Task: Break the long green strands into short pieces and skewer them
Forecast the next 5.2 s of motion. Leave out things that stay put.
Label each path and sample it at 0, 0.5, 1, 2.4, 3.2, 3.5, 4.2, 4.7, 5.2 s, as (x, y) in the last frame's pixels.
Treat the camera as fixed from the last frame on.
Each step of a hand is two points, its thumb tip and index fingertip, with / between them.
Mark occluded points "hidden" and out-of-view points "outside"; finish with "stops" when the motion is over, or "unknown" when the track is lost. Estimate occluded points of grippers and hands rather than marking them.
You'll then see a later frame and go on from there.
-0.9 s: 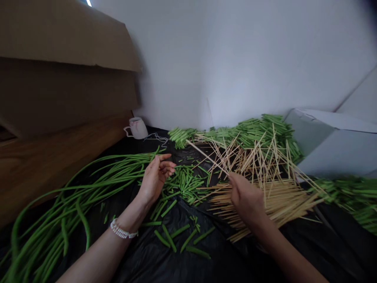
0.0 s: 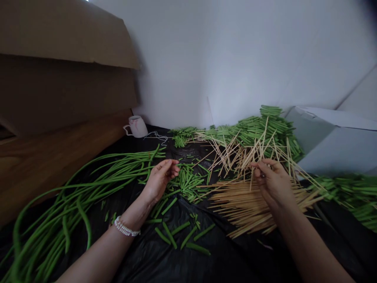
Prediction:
short green piece: hidden hidden hidden (185, 170) (187, 171) (187, 171) (189, 173) (191, 173) (192, 176)
left hand: (174, 162)/(178, 163) (187, 180)/(187, 181) (189, 186)/(188, 185) (185, 174)/(189, 171) (185, 176)/(188, 172) (185, 175)/(188, 172) (191, 177)/(193, 173) (191, 179)/(192, 175) (193, 180)/(193, 177)
right hand: (256, 162)/(263, 162) (234, 170)/(232, 169) (230, 189)/(228, 192) (240, 193)/(236, 198) (233, 191)/(233, 197) (224, 191)/(226, 197) (222, 195)/(210, 182) (219, 197)/(207, 184) (219, 198)/(206, 185)

